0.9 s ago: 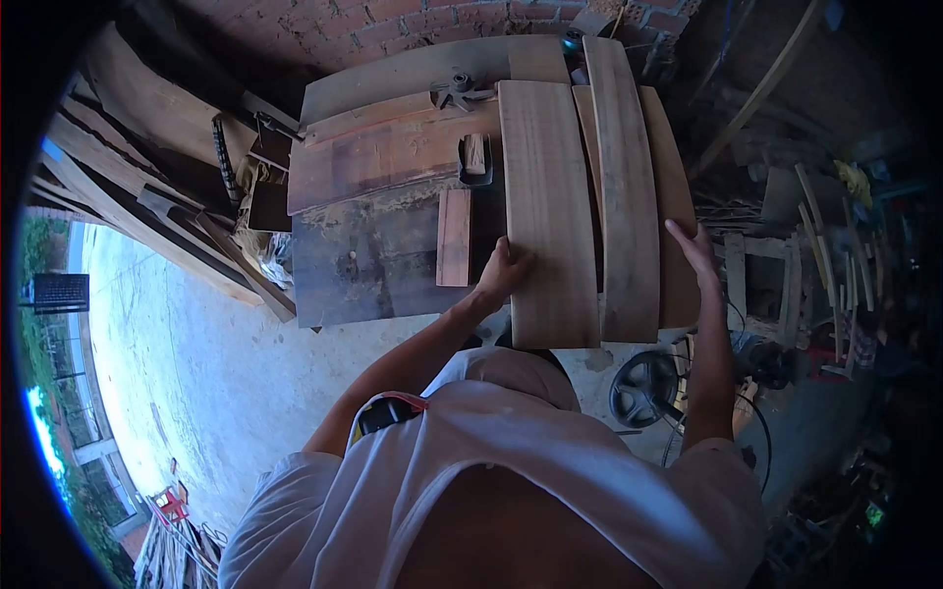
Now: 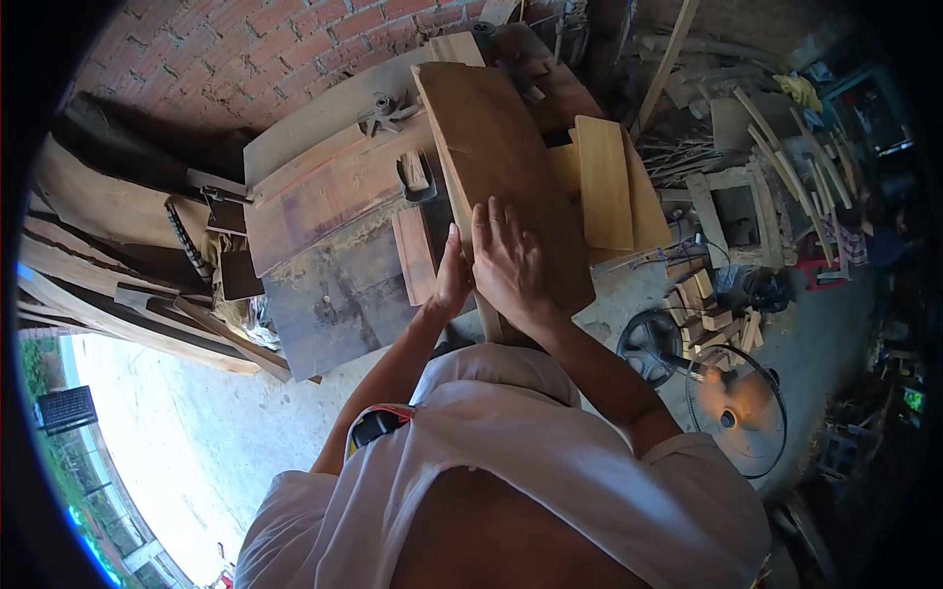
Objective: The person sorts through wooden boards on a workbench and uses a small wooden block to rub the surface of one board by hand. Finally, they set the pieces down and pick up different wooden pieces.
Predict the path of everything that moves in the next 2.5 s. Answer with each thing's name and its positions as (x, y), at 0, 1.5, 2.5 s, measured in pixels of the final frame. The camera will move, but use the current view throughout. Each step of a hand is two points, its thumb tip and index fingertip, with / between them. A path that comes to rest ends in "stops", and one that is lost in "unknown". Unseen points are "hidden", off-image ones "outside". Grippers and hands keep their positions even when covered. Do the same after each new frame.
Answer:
stack of short yellowish boards: (611, 191) (623, 224) (664, 258)
left hand: (445, 227)/(480, 228) (495, 242)/(471, 235) (661, 216)/(636, 224)
right hand: (484, 247)/(487, 206) (658, 240)/(647, 244) (693, 283)/(683, 274)

